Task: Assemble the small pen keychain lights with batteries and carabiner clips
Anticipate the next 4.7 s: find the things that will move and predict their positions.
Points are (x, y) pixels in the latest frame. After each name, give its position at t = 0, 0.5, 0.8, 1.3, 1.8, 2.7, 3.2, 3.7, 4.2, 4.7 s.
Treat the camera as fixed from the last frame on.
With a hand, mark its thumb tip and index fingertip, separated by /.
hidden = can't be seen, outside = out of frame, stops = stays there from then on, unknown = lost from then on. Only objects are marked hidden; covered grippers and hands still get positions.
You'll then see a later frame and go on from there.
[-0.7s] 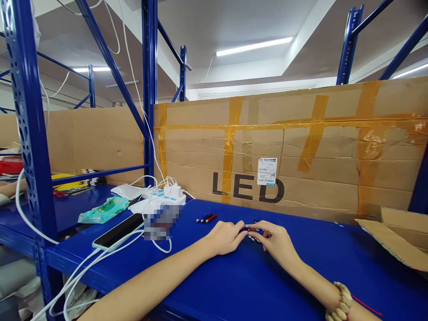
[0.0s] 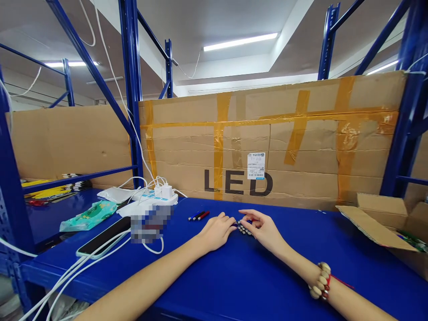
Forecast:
blue pen light body: (235, 225) (236, 225) (237, 225) (238, 233) (237, 226) (241, 239) (237, 230) (238, 231) (241, 228) (234, 220)
left hand: (236, 227)/(233, 229) (236, 228)/(235, 230) (235, 229)/(237, 230) (237, 237)/(241, 238) (237, 228)/(245, 226) (238, 238)/(244, 241) (240, 231)/(243, 233) (241, 234)/(245, 236) (239, 231)/(248, 226) (234, 222)/(240, 222)
right hand: (240, 220)/(238, 213) (239, 223)/(240, 225) (239, 225)/(241, 230) (239, 234)/(245, 240) (240, 225)/(248, 235) (243, 243)/(246, 240) (247, 228)/(249, 237) (247, 230)/(251, 242) (239, 224)/(249, 240) (245, 222)/(245, 219)

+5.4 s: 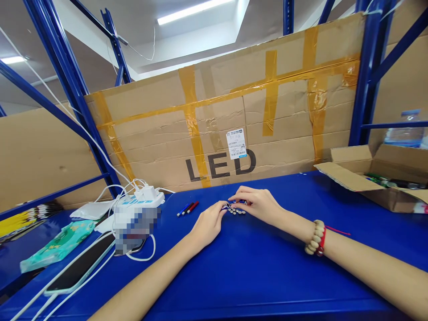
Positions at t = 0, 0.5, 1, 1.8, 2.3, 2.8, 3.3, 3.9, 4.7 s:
blue pen light body: (225, 207) (224, 207) (222, 215) (218, 212) (218, 211) (218, 211) (218, 211) (218, 212) (218, 207)
left hand: (226, 209)/(232, 207) (226, 209)/(227, 210) (228, 212)/(224, 215) (220, 209)/(217, 219) (220, 210)/(217, 219) (219, 209)/(217, 218) (221, 209)/(218, 218) (222, 209)/(219, 219) (221, 207)/(219, 209)
right hand: (232, 203)/(230, 201) (252, 196)/(247, 199) (249, 198)/(247, 200) (258, 189)/(253, 190) (253, 199)/(254, 200) (254, 190)/(254, 194) (254, 187)/(252, 189) (244, 198)/(243, 201) (248, 196)/(244, 197)

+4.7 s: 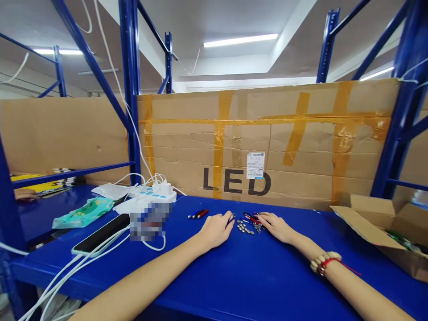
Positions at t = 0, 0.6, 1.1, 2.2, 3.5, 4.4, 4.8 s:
blue pen light body: (230, 219) (223, 215) (223, 212) (226, 215) (234, 218) (231, 217) (232, 222)
blue pen cap with carabiner clip: hidden (259, 210) (235, 221) (236, 227) (243, 211) (238, 214) (240, 220)
right hand: (258, 217)/(253, 217) (261, 211)/(256, 210) (238, 220)/(234, 220) (236, 228)/(230, 227) (245, 212)/(242, 218) (238, 218)/(231, 210) (238, 219)/(232, 220)

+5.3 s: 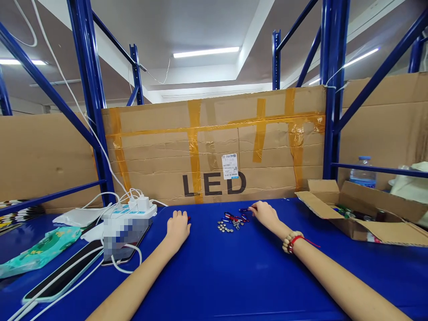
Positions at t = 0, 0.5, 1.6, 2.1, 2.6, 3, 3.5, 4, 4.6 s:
red pen light body: (189, 220) (194, 222) (203, 215) (211, 222) (211, 230) (213, 228) (213, 225) (215, 230) (216, 229)
left hand: (188, 223)/(186, 217) (189, 223)/(190, 222) (203, 219)/(203, 216) (213, 222)/(213, 228) (216, 231)/(213, 234) (216, 230)/(213, 234) (215, 227)/(213, 230) (217, 229)/(218, 229) (217, 228)/(217, 232)
right hand: (251, 208)/(251, 212) (253, 213)/(254, 215) (223, 233)/(225, 232) (225, 230)/(221, 231) (224, 229)/(219, 230) (224, 227)/(219, 229) (225, 229)/(220, 231) (215, 224)/(208, 220) (218, 222)/(212, 224)

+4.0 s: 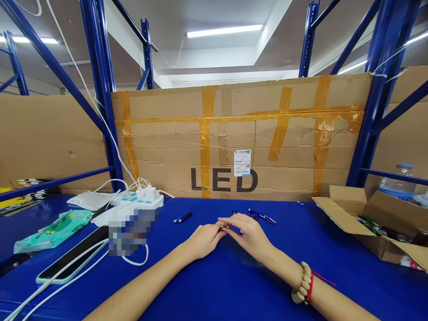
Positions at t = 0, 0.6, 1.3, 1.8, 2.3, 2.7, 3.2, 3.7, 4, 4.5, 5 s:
red pen light body: (221, 227) (224, 226) (223, 228) (222, 225) (218, 227) (220, 223) (218, 219) (221, 226) (220, 227) (222, 230) (218, 224)
left hand: (225, 230)/(226, 229) (226, 229)/(225, 233) (225, 232)/(228, 230) (221, 231)/(224, 230) (213, 226)/(224, 232) (215, 224)/(222, 221) (219, 221)/(218, 225) (222, 227)/(220, 229) (222, 227)/(219, 232) (224, 232)/(224, 235) (220, 224)/(224, 228)
right hand: (225, 226)/(217, 220) (227, 224)/(222, 225) (227, 227)/(220, 225) (221, 223)/(221, 216) (226, 235)/(228, 234) (225, 237)/(219, 231) (225, 236)/(223, 238) (230, 220)/(228, 223) (229, 223)/(225, 225) (225, 227)/(224, 231) (228, 220)/(227, 223)

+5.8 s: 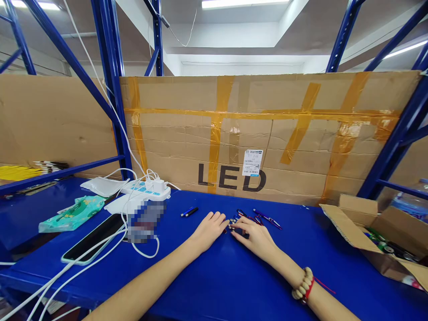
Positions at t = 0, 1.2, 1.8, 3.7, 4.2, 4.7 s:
left hand: (220, 225)/(228, 225) (231, 227)/(230, 229) (230, 229)/(231, 231) (201, 302)/(210, 292) (225, 219)/(226, 224) (218, 228)/(224, 221)
right hand: (234, 232)/(229, 229) (240, 219)/(236, 220) (233, 224)/(229, 226) (233, 225)/(232, 225) (221, 216)/(222, 217) (223, 226)/(226, 221)

